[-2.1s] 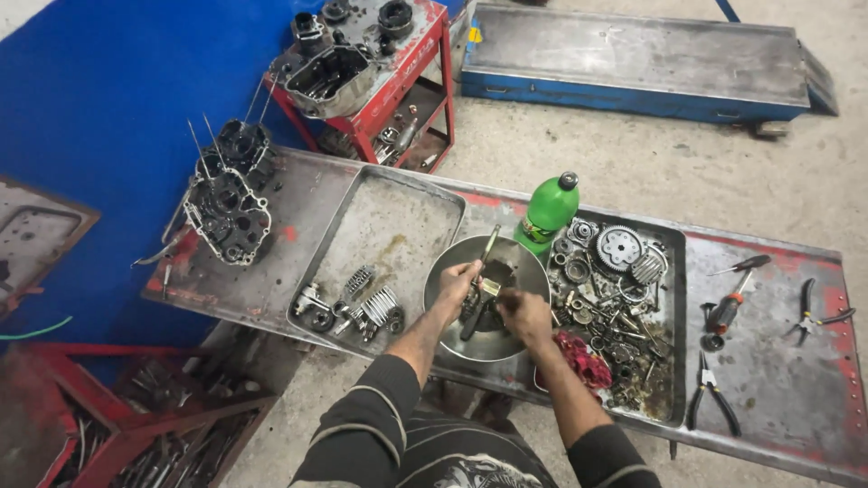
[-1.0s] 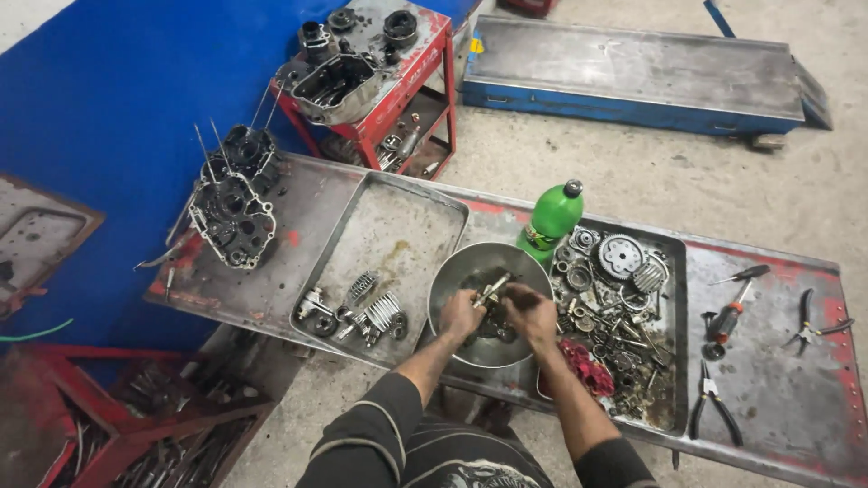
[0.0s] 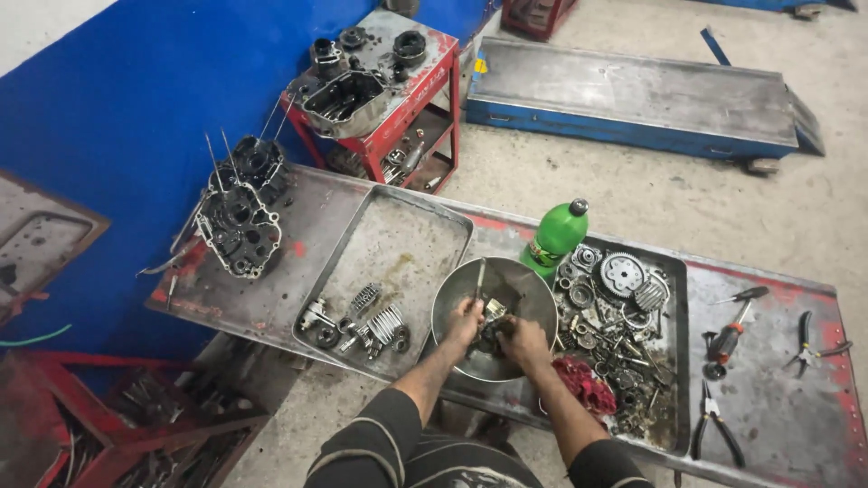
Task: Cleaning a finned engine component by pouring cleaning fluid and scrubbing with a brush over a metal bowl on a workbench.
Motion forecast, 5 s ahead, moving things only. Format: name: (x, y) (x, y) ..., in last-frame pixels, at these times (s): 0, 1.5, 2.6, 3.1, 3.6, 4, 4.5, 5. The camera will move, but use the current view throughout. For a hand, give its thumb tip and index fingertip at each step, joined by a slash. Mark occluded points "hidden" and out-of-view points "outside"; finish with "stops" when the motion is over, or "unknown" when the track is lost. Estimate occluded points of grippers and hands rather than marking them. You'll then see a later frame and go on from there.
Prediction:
green plastic bottle: (556, 237) (556, 237) (556, 237) (568, 231) (621, 239) (631, 235) (629, 256) (634, 283)
metal shaft with gear: (479, 291) (495, 274) (483, 293) (484, 292) (494, 296) (497, 298) (489, 293) (488, 287)
paintbrush with dark red-tipped handle: (503, 329) (545, 309) (534, 332) stops
left hand: (481, 301)/(476, 300) (495, 279)/(504, 287) (482, 295)/(485, 302) (489, 300)/(488, 299) (493, 309)/(497, 305) (498, 311)/(501, 306) (488, 297)/(501, 300) (495, 301)/(489, 280)
right hand: (499, 331)/(506, 323) (511, 301)/(520, 298) (512, 272)/(521, 255) (560, 257)/(591, 232) (574, 270)/(615, 263) (574, 250)/(620, 237) (579, 285)/(617, 270) (584, 301)/(625, 288)

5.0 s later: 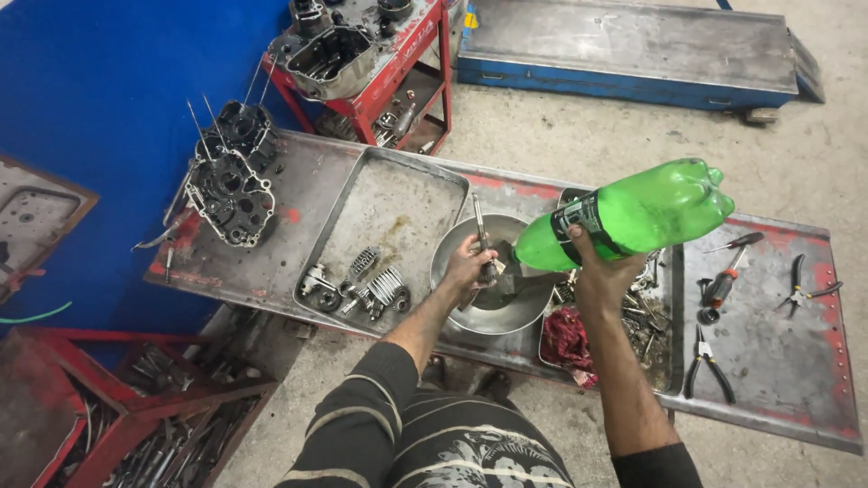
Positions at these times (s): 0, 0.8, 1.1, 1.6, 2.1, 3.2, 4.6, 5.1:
green plastic bottle: (627, 218) (652, 220) (655, 222) (618, 218) (539, 185) (550, 186) stops
metal shaft with gear: (483, 240) (488, 244) (486, 245) (502, 218) (487, 226) (524, 202) (409, 263) (409, 263)
left hand: (490, 253)/(483, 234) (492, 253)/(495, 237) (489, 249)/(496, 240) (508, 245)/(503, 225) (494, 253)/(491, 229) (521, 226)/(527, 202) (480, 231)/(482, 226) (621, 256)/(630, 241)
right hand: (578, 244)/(619, 229) (601, 230)/(643, 223) (603, 236)/(647, 226) (624, 201)/(621, 217) (559, 174)/(539, 176) (594, 238)/(573, 247) (552, 270)/(549, 278) (623, 289)/(617, 292)

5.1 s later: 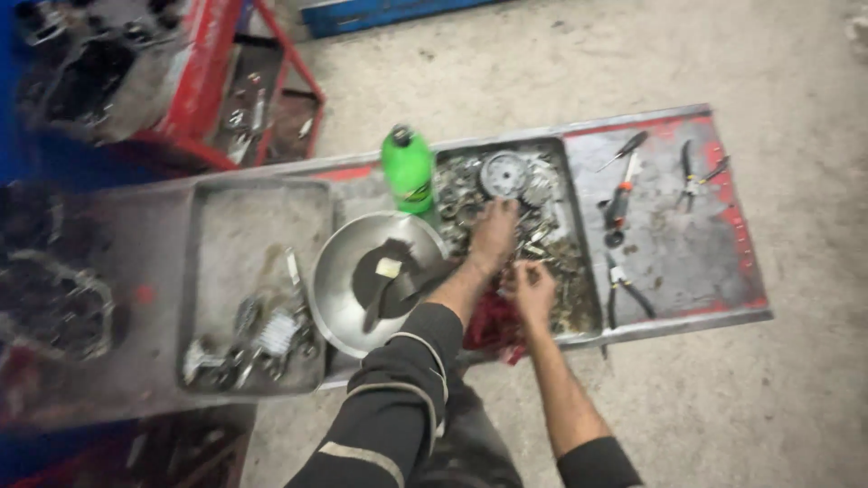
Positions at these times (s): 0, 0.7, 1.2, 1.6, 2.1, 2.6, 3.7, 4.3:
paintbrush with dark red-tipped handle: (429, 275) (425, 280) (423, 284) (392, 295) (402, 272) (396, 263) (380, 283) (399, 296)
round metal clutch gear: (505, 175) (501, 178) (359, 277) (339, 297) (367, 288) (359, 291) (353, 287) (342, 286)
left hand: (508, 224)/(513, 204) (523, 223)/(524, 167) (355, 268)/(353, 241) (298, 278)/(323, 267) (342, 264)/(358, 254) (335, 266)/(349, 259) (322, 257)/(348, 261) (301, 271)/(335, 265)
right hand: (519, 262)/(514, 266) (511, 278)/(509, 279) (422, 279)/(428, 270) (378, 311)/(373, 288) (342, 285)/(347, 263) (340, 275)/(346, 262) (321, 305)/(327, 292) (375, 308)/(368, 291)

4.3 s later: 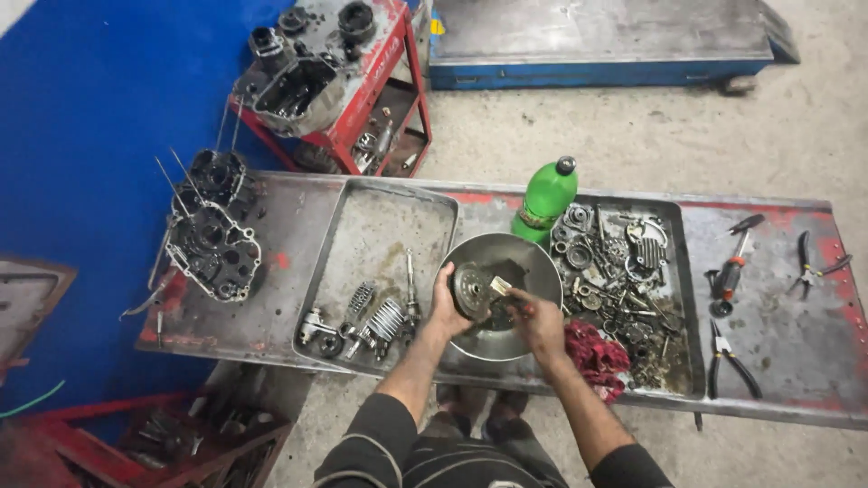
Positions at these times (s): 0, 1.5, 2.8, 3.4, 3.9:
left hand: (453, 265)/(476, 267) (452, 261)/(475, 265) (459, 256)/(487, 273) (458, 266)/(476, 273) (476, 290)/(472, 290)
right hand: (513, 309)/(508, 293) (487, 303)/(496, 289) (482, 312)/(482, 303) (479, 313)/(483, 299) (515, 294)/(512, 281)

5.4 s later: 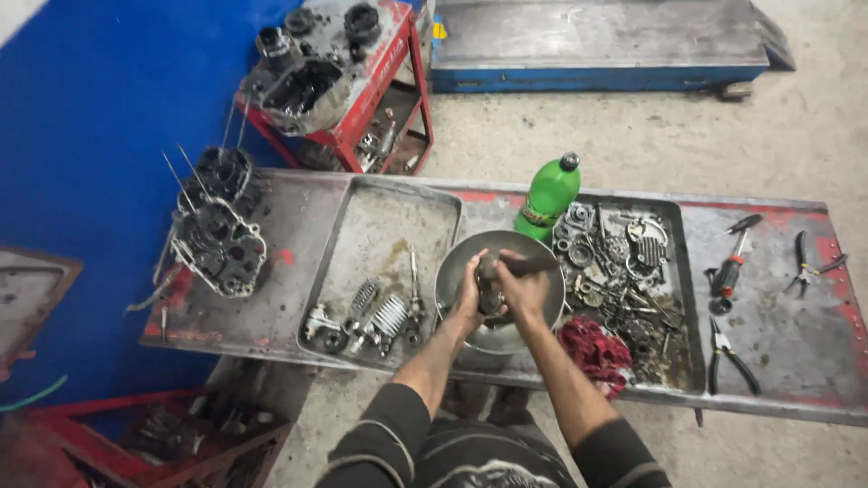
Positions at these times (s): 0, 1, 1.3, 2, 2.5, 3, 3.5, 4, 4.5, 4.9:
paintbrush with dark red-tipped handle: (521, 267) (517, 283) (518, 283) (504, 287) (515, 305) (525, 296) (524, 295) (521, 299) (513, 277) (520, 284)
left hand: (480, 254)/(489, 249) (492, 247)/(492, 270) (483, 254)/(500, 270) (466, 248)/(481, 269) (457, 263)/(480, 275) (462, 264)/(486, 266) (462, 262)/(485, 265) (458, 259)/(481, 261) (473, 256)/(494, 268) (477, 262)/(499, 272)
right hand: (500, 262)/(505, 251) (485, 277)/(491, 263) (492, 282)/(496, 267) (479, 292)/(482, 280) (515, 302)/(513, 298) (503, 292)/(510, 280) (504, 293)/(511, 279) (494, 299)/(501, 288) (497, 275)/(495, 257) (501, 281)/(498, 259)

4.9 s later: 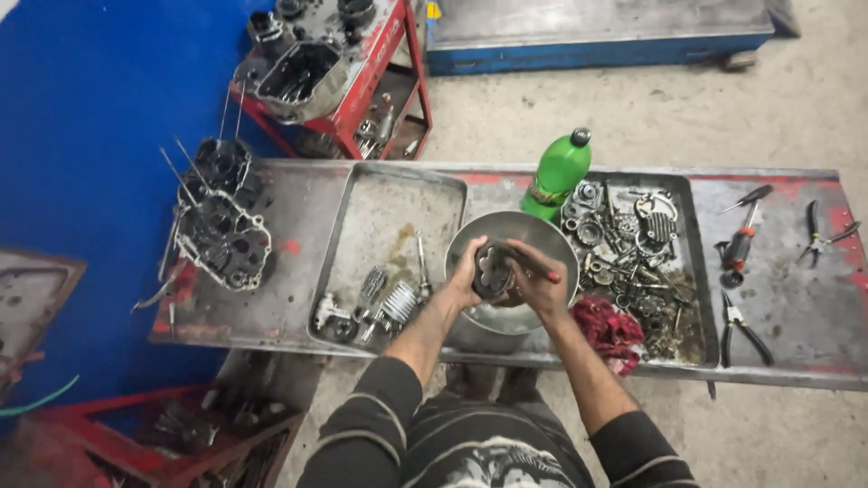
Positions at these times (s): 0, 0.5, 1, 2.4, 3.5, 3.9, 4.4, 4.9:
green plastic bottle: (557, 175) (557, 175) (557, 175) (668, 213) (684, 205) (677, 213) (693, 213) (690, 214)
paintbrush with dark red-tipped handle: (529, 264) (542, 277) (550, 279) stops
left hand: (482, 245)/(505, 254) (458, 239)/(482, 247) (462, 243)/(477, 256) (474, 249)/(493, 246) (490, 246)/(501, 237) stops
right hand: (509, 262)/(505, 240) (526, 275)/(535, 266) (519, 209)/(513, 202) (619, 238)/(659, 222) (615, 237)/(667, 220) (621, 243)/(677, 228) (628, 239)/(694, 228) (629, 239)/(688, 222)

